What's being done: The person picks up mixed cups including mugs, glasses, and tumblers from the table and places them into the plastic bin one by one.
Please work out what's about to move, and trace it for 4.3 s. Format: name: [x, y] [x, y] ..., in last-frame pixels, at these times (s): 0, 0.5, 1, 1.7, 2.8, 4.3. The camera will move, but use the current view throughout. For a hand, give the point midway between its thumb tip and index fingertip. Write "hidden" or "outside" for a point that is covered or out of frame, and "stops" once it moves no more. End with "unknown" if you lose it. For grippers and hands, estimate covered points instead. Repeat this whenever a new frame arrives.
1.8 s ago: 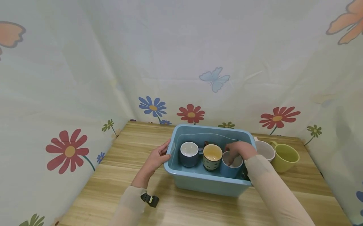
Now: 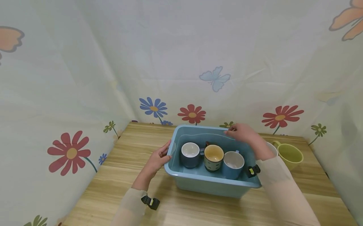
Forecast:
right hand: [222, 133] [232, 125] [250, 125] [279, 130] [291, 141] [282, 151]

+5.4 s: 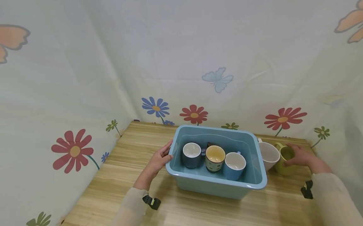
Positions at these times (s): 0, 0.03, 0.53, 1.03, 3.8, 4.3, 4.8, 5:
yellow-green mug: [286, 159] [286, 159] [286, 159] [287, 159] hidden [300, 145] [298, 143] [295, 142]

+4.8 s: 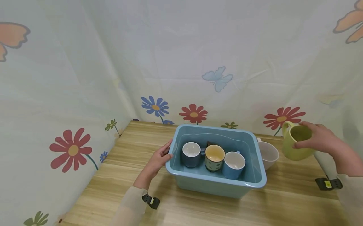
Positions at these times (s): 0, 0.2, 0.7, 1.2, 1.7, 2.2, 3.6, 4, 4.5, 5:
yellow-green mug: [297, 142] [295, 141] [287, 139] [277, 137] [266, 135] [251, 135] [215, 145] [211, 147] [207, 151] [203, 154]
right hand: [292, 134] [289, 134] [280, 132] [270, 131] [257, 129] [243, 130] [208, 140] [203, 143] [200, 146] [196, 150]

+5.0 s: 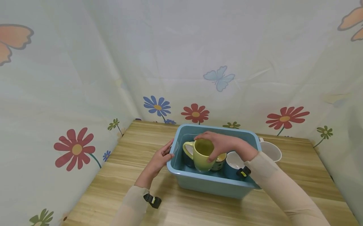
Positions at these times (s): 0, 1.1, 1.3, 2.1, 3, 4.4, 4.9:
yellow-green mug: [204, 154] [199, 160] [198, 160] [197, 162] [197, 164] stops
right hand: [197, 150] [192, 156] [191, 157] [190, 160] [191, 163] stops

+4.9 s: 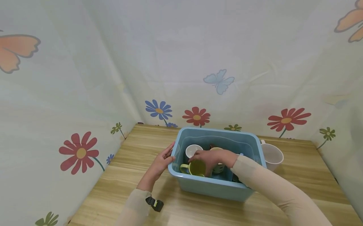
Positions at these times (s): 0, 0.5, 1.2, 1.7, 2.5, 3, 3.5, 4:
right hand: [193, 168] [192, 160] [191, 150] [195, 137] [213, 127] [234, 124] [254, 130] [269, 135]

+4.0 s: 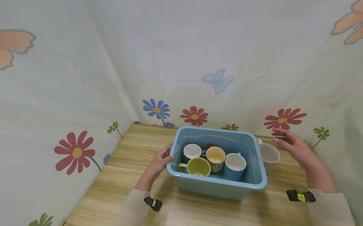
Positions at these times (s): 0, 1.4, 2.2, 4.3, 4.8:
right hand: [267, 135] [259, 150] [257, 150] unknown

